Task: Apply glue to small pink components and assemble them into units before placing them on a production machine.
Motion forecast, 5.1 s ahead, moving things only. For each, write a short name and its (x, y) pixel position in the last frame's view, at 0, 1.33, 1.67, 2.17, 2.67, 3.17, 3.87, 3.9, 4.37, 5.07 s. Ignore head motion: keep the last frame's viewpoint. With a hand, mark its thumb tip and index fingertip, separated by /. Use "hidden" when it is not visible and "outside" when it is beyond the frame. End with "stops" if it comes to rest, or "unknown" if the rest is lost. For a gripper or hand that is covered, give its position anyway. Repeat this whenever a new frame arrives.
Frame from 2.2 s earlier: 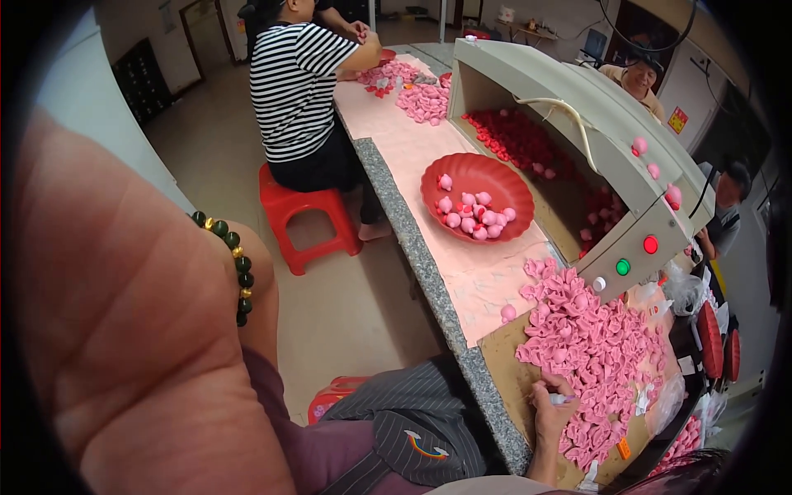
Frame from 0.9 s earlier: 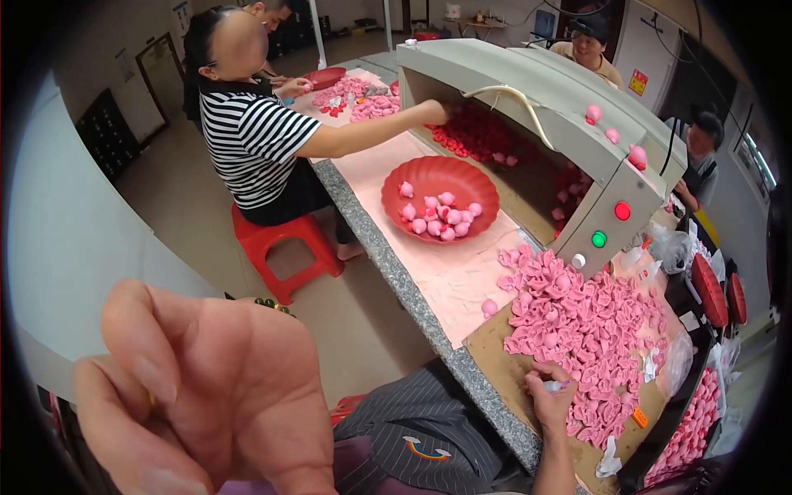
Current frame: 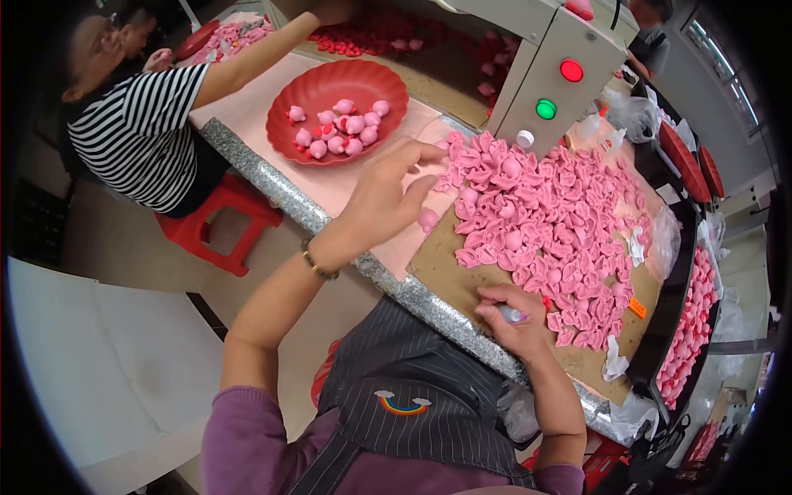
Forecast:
white glue bottle with purple nozzle: (511, 314) (566, 344) (543, 326) (523, 345) (525, 332) (527, 327) (532, 327) (532, 329) (529, 329) (505, 236)
pink plastic half shell: hidden (426, 292) (485, 294) (501, 290) (503, 307) (495, 304) (499, 303) (500, 303) (497, 306) (476, 262)
small red plastic piece: hidden (540, 299) (539, 300) (496, 306) (492, 308) (488, 309) (487, 300) (487, 298) (485, 301) (464, 262)
left hand: (431, 179)/(441, 157) (425, 289)/(434, 277) (475, 296)/(489, 282) (492, 290)/(503, 282) (495, 309)/(505, 294) (492, 314)/(499, 295) (487, 313)/(495, 298) (487, 312)/(495, 297) (485, 312)/(493, 301) (474, 273)/(475, 260)
right hand: (483, 306)/(485, 291) (537, 329)/(537, 322) (544, 309)/(551, 299) (509, 312)/(511, 304) (504, 319)/(510, 311) (502, 313)/(504, 302) (501, 313)/(502, 303) (501, 312)/(502, 303) (498, 318)/(503, 310) (469, 229)/(467, 214)

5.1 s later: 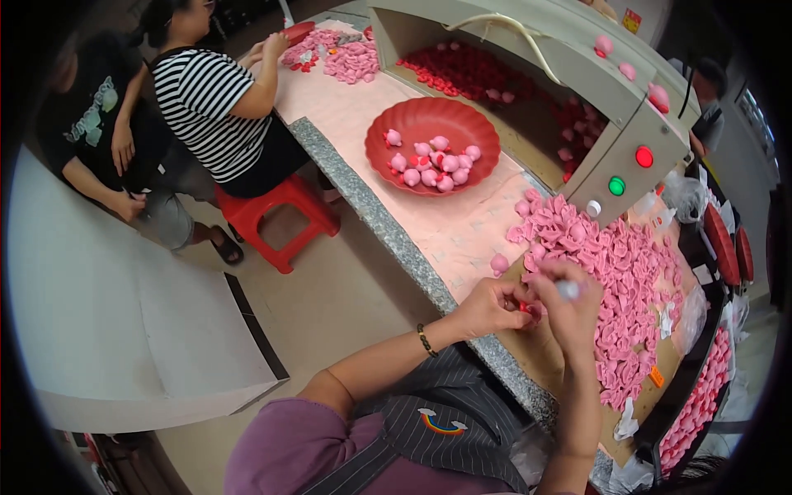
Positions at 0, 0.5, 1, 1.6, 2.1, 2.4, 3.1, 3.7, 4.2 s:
white glue bottle with purple nozzle: (568, 290) (580, 295) (592, 300) (662, 431) (675, 426) (671, 411) (510, 263) (622, 346) (634, 331)
red scalloped plate: (432, 146) (442, 144) (518, 245) (733, 381) hidden (736, 388) (446, 201) (449, 183) (449, 183)
pink plastic half shell: (535, 308) (518, 373) (496, 359) (496, 352) (495, 352) (493, 350) (506, 368) (567, 350) (604, 327)
small red plastic piece: (523, 307) (508, 367) (487, 352) (486, 343) (485, 342) (482, 340) (497, 363) (560, 336) (598, 315)
batch of assembled pink and red units: (432, 163) (442, 161) (518, 265) hidden hidden hidden hidden hidden hidden
left hand: (531, 318)/(534, 307) (509, 377)/(523, 356) (488, 362)/(501, 346) (489, 354)/(502, 342) (489, 353)/(502, 339) (487, 351)/(500, 337) (496, 370)/(508, 359) (563, 348)/(581, 333) (605, 325)/(614, 316)
right hand: (540, 278)/(540, 265) (486, 173)/(485, 179) (568, 308)/(563, 296) (685, 421)/(686, 407) (693, 437)/(701, 395) (696, 407)/(695, 388) (499, 238)/(493, 241) (608, 330)/(610, 323) (627, 312)/(629, 312)

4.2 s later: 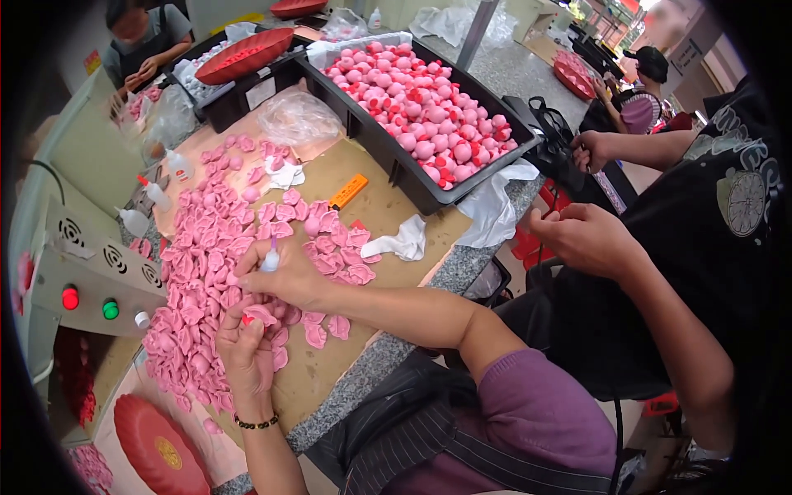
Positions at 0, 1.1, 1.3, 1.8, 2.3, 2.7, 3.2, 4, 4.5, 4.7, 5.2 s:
white glue bottle with purple nozzle: (270, 260) (275, 264) (277, 265) (277, 265) (277, 265) (275, 267) (281, 261) (277, 263) (276, 265) (282, 256) (253, 272)
pink plastic half shell: (260, 316) (275, 312) (280, 311) (281, 309) (278, 311) (278, 311) (284, 305) (266, 309) (267, 310) (270, 306) (255, 335)
small red plastic piece: (247, 321) (263, 318) (267, 316) (268, 315) (266, 316) (265, 317) (271, 310) (253, 315) (255, 316) (257, 313) (245, 341)
left hand: (254, 321)/(249, 295) (270, 319)/(262, 295) (277, 318)/(267, 296) (280, 317)/(271, 298) (274, 317)/(267, 299) (275, 319)/(268, 299) (282, 315)/(271, 292) (262, 317)/(251, 292) (267, 319)/(253, 293) (264, 315)/(252, 287) (251, 346)/(242, 321)
right hand: (243, 281)/(245, 275) (248, 286)/(248, 280) (250, 283)/(249, 277) (252, 284)/(251, 276) (252, 288)/(251, 281) (250, 290)/(249, 282) (255, 283)/(255, 276) (250, 282)/(253, 277) (250, 281)/(252, 276) (255, 282)/(253, 270) (250, 297)/(230, 273)

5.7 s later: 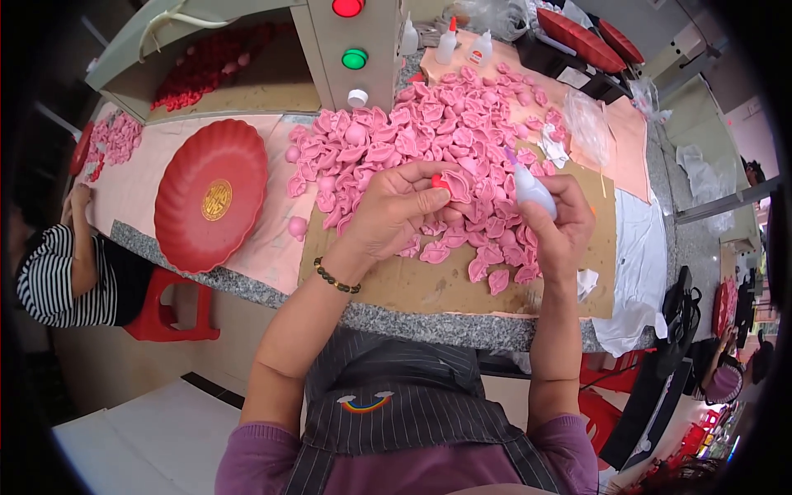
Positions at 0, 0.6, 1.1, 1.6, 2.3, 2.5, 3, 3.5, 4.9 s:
white glue bottle with purple nozzle: (532, 192) (531, 223) (458, 247) (446, 259) stops
pink plastic half shell: (457, 186) (446, 197) (386, 252) (388, 245) (391, 250) (391, 249) (393, 249) (393, 249) hidden
small red plastic piece: (439, 182) (433, 193) (373, 253) (375, 247) (379, 253) (379, 252) (380, 252) (380, 252) hidden
left hand: (441, 190)/(454, 165) (432, 201)/(441, 177) (372, 264)/(382, 234) (372, 254)/(383, 227) (376, 262)/(388, 233) (376, 262)/(388, 233) (377, 260)/(388, 233) (376, 259)/(388, 233) (431, 251)/(441, 234)
right hand: (525, 203)/(530, 181) (509, 231)/(529, 205) (443, 262)/(456, 232) (427, 268)/(444, 245) (421, 270)/(439, 245) (420, 271)/(438, 247) (418, 273)/(436, 250) (417, 275)/(438, 250) (479, 265)/(469, 253)

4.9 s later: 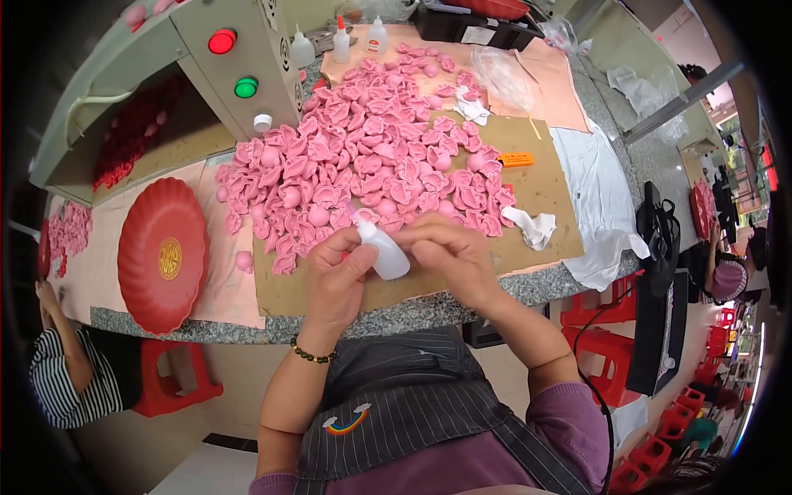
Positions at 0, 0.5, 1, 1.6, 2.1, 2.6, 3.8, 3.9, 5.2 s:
white glue bottle with purple nozzle: (384, 251) (392, 242) (408, 200) stops
small red plastic piece: hidden (360, 246) (372, 210) (377, 217) stops
orange lighter: (516, 160) (521, 148) (454, 162) (451, 171) stops
left hand: (367, 246)/(375, 227) (392, 246)/(394, 223) (417, 215)/(411, 194) (420, 222)/(416, 203) stops
right hand: (419, 245)/(406, 237) (531, 156)/(525, 143) (461, 139)/(441, 159) (464, 149)/(450, 175) (463, 149)/(454, 175) (461, 148)/(453, 174) (464, 145)/(450, 172) (464, 144)/(450, 172) (462, 145)/(458, 178)

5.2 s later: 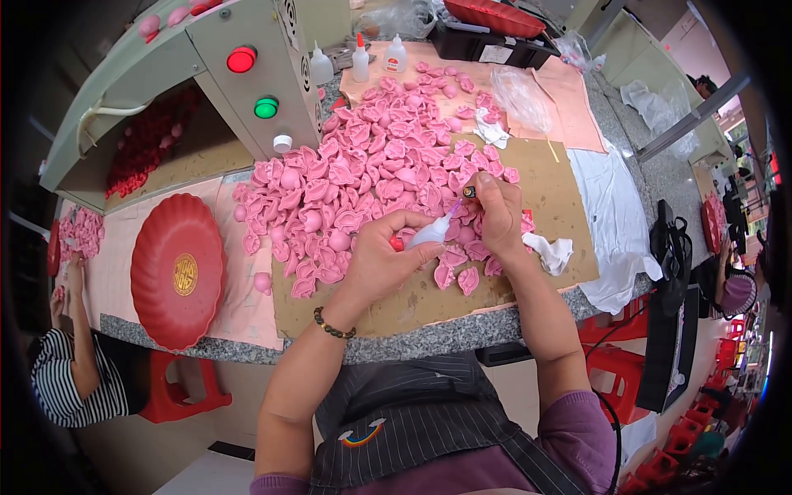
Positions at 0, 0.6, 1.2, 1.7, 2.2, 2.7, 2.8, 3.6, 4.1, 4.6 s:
white glue bottle with purple nozzle: (429, 233) (426, 222) (412, 231) (421, 231) (414, 265) (415, 261) (414, 260) (416, 265) (425, 262) (416, 261)
pink plastic half shell: hidden hidden hidden (365, 265) (375, 286) (383, 270) (382, 272) (385, 271) (394, 275) (384, 273)
small red plastic piece: (396, 243) (389, 235) (383, 254) (352, 272) (359, 293) (374, 277) (371, 279) (372, 276) (378, 278) (371, 278)
orange lighter: (470, 193) (549, 159) (552, 180) stops
left hand: (438, 247)/(433, 227) (432, 239)/(426, 217) (408, 252)/(391, 208) (367, 277)/(366, 242) (372, 298)/(368, 264) (379, 288)/(376, 258) (378, 287)/(376, 257) (378, 285)/(373, 258) (383, 291)/(379, 263) (377, 287)/(373, 276)
right hand: (484, 172)/(479, 205) (536, 145)/(542, 165) (400, 239)/(395, 236) (397, 252)/(394, 229) (386, 284)/(385, 265) (387, 276)/(386, 262) (387, 276)/(385, 262) (389, 280)/(384, 267) (397, 282)/(394, 272) (388, 280)/(382, 265)

